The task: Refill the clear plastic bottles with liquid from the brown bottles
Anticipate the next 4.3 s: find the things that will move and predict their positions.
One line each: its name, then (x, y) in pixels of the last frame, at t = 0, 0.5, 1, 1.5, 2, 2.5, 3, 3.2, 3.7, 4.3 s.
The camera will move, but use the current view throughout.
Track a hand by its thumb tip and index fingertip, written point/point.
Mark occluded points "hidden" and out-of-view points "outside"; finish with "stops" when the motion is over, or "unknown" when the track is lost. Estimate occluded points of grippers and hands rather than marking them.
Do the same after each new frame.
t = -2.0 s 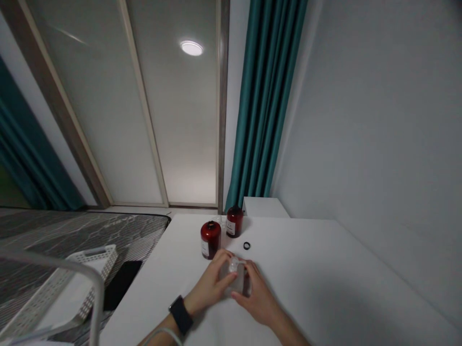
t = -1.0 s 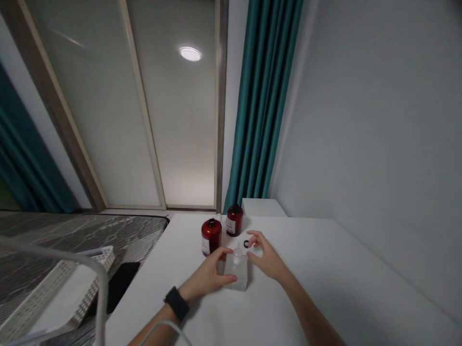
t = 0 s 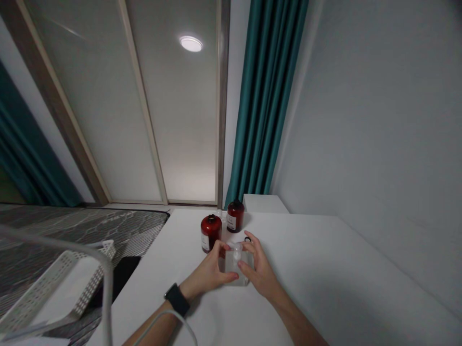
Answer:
white pump dispenser top: (238, 253) (238, 253) (251, 244) (253, 244) (256, 242) (260, 240) (259, 241) (258, 241) (270, 236) (270, 236)
right hand: (239, 261)/(244, 233) (237, 263)/(237, 237) (252, 247)/(252, 232) (255, 248)/(254, 234) (256, 243)/(259, 229) (258, 243)/(264, 227) (257, 243)/(263, 228) (255, 243)/(261, 228) (271, 232)/(277, 225) (269, 235)/(273, 229)

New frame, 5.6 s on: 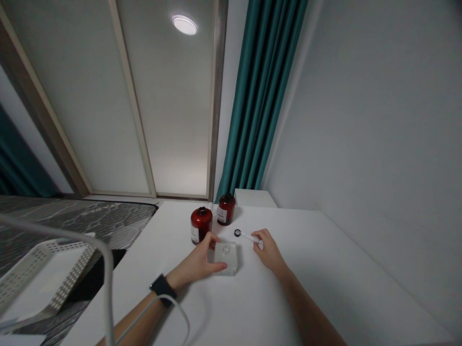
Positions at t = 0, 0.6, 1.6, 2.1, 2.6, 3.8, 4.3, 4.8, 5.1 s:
clear square plastic bottle: (226, 258) (226, 258) (226, 257) (226, 258) (226, 257) (227, 252) (233, 251) stops
white pump dispenser top: (255, 239) (255, 240) (247, 235) (245, 232) hidden (257, 240) stops
brown bottle with white label: (201, 224) (201, 224) (201, 224) (201, 224) (201, 224) (198, 236) (208, 251) stops
left hand: (223, 265)/(218, 246) (223, 265)/(219, 246) (223, 265)/(219, 246) (223, 266)/(219, 246) (224, 265)/(221, 238) (207, 237)/(199, 216) (218, 255)/(209, 228) (211, 261)/(212, 230) (213, 262)/(214, 234)
right hand: (256, 244)/(251, 237) (256, 244)/(251, 233) (240, 241)/(240, 229) (238, 234)/(241, 231) (241, 227)/(238, 221) (225, 267)/(230, 235) (225, 260)/(238, 229) (229, 257)/(244, 223) (229, 260)/(241, 223)

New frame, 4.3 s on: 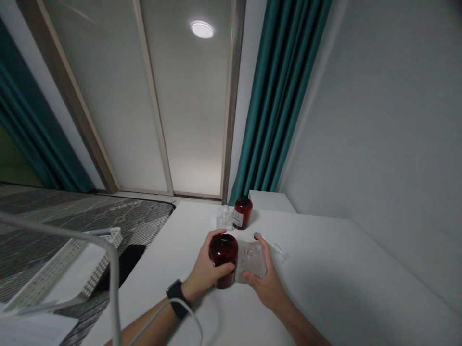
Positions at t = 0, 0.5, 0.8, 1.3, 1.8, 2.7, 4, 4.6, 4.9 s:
clear square plastic bottle: (250, 260) (252, 256) (248, 257) (250, 258) (251, 258) (252, 251) (251, 249) stops
left hand: (235, 264)/(225, 233) (227, 269)/(228, 235) (229, 270)/(230, 240) (230, 273)/(231, 242) (232, 272)/(232, 241) (236, 269)/(231, 237) (236, 266)/(228, 235) stops
right hand: (242, 270)/(256, 236) (245, 266)/(262, 230) (245, 269)/(259, 229) (245, 271)/(253, 232) (247, 272)/(252, 228) (247, 267)/(243, 218) (245, 265)/(238, 216) stops

